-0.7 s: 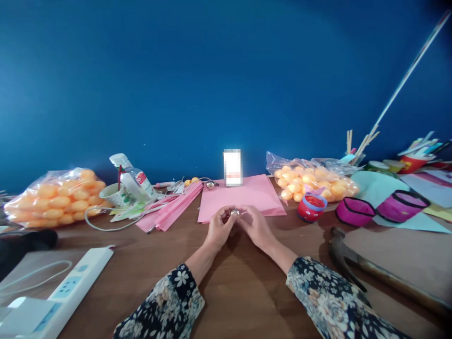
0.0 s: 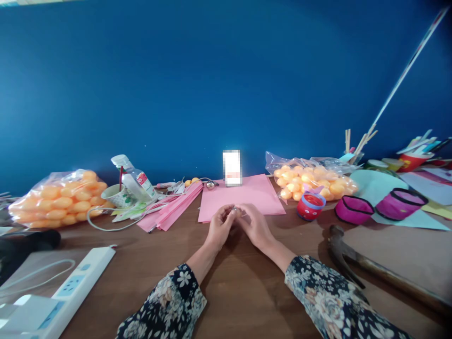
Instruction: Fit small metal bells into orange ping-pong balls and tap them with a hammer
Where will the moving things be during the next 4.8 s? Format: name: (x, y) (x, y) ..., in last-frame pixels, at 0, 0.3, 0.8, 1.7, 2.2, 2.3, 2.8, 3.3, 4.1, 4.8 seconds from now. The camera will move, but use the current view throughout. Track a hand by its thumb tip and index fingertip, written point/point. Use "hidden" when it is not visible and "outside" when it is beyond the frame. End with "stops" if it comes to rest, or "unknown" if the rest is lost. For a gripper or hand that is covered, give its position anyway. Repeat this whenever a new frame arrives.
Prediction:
orange ball with silver bell: (233, 211) (233, 213) (235, 211) (239, 214) (236, 211) (235, 212) (234, 212) (243, 242) (247, 246) (245, 246)
claw hammer with wooden handle: (373, 269) (373, 269) (373, 269) (407, 285) (387, 278) (378, 274) (357, 306) (320, 302) (300, 287) (301, 287)
left hand: (234, 211)/(235, 206) (236, 213)/(235, 205) (237, 213)/(238, 207) (239, 215)/(239, 209) (238, 216)/(235, 203) (237, 215)/(234, 202) (239, 216)/(235, 204) (247, 254)/(241, 231) (252, 255)/(243, 238) (252, 256)/(242, 242)
right hand: (239, 217)/(235, 207) (238, 219)/(233, 209) (240, 217)/(237, 206) (395, 283)/(388, 261) (378, 276)/(373, 267) (374, 276)/(372, 270) (357, 304)/(344, 305) outside/(313, 310) (299, 299)/(291, 297) (300, 301)/(290, 292)

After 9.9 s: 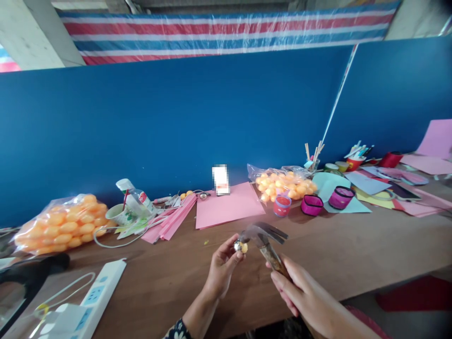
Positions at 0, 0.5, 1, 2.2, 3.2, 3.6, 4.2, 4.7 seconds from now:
orange ball with silver bell: (241, 247) (239, 246) (238, 246) (239, 244) (225, 239) stops
claw hammer with wooden handle: (275, 263) (275, 265) (276, 263) (277, 265) (317, 255) (328, 253) (341, 251) (341, 245)
left hand: (240, 253)/(236, 236) (243, 254)/(236, 234) (243, 255)/(236, 240) (244, 253)/(239, 237) (230, 240)/(226, 236) (230, 244)/(227, 238) (229, 244)/(226, 238) (229, 246)/(223, 233)
right hand: (274, 271)/(269, 268) (276, 275)/(270, 270) (277, 275)/(271, 266) (277, 276)/(272, 269) (313, 257)/(311, 255) (329, 256)/(325, 249) (333, 250)/(327, 243) (337, 246)/(330, 238)

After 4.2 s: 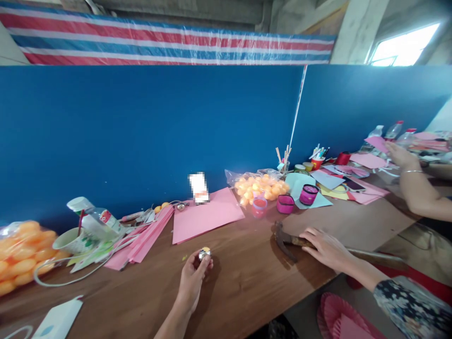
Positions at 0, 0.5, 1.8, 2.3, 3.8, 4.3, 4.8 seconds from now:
orange ball with silver bell: (204, 254) (205, 254) (202, 242) stops
claw hammer with wooden handle: (311, 245) (311, 239) (304, 235) stops
red cup with blue rim: (258, 207) (258, 207) (258, 207) (258, 207) (259, 206) (255, 205) (235, 209)
left hand: (208, 257)/(206, 250) (208, 259)/(202, 245) (204, 242)/(208, 234) (205, 243)/(207, 233) (207, 244)/(206, 234) (208, 247)/(207, 236) (210, 247)/(207, 236)
right hand: (305, 245)/(300, 239) (308, 240)/(302, 234) (211, 246)/(202, 236) (210, 247)/(204, 237) (251, 206)/(264, 197) (249, 207)/(258, 197) (235, 212)/(235, 200)

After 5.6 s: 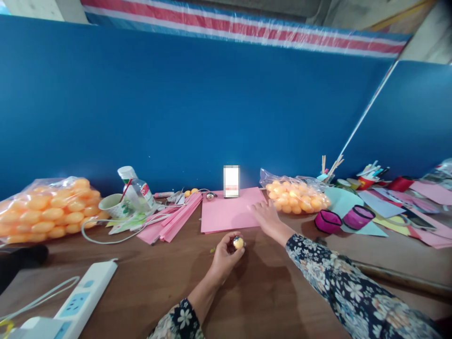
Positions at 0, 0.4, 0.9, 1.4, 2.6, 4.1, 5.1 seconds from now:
red cup with blue rim: (256, 211) (255, 211) (263, 209) (278, 221) (299, 220) stops
right hand: (258, 214)/(251, 209) (259, 213)/(251, 208) (264, 215)/(262, 203) (275, 225)/(275, 210) (266, 227)/(262, 222) (259, 219)/(255, 219) (239, 219)/(238, 220)

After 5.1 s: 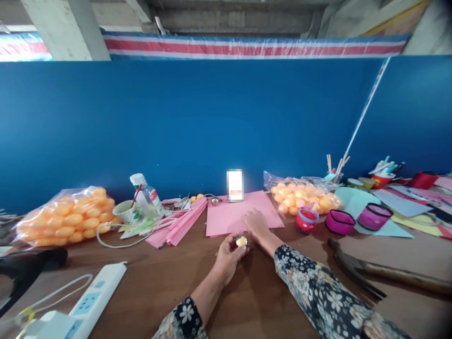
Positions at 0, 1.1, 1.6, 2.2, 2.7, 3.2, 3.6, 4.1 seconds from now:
left hand: (247, 246)/(242, 234) (243, 243)/(241, 232) (243, 242)/(239, 231) (241, 241)/(236, 227) (236, 237)/(234, 227) (238, 239)/(233, 226) stops
right hand: (244, 222)/(243, 223) (250, 234)/(247, 237) (248, 234)/(244, 234) (247, 234)/(245, 234) (248, 234)/(246, 235) (249, 231)/(248, 233) (246, 235)/(245, 237) (244, 237)/(242, 240)

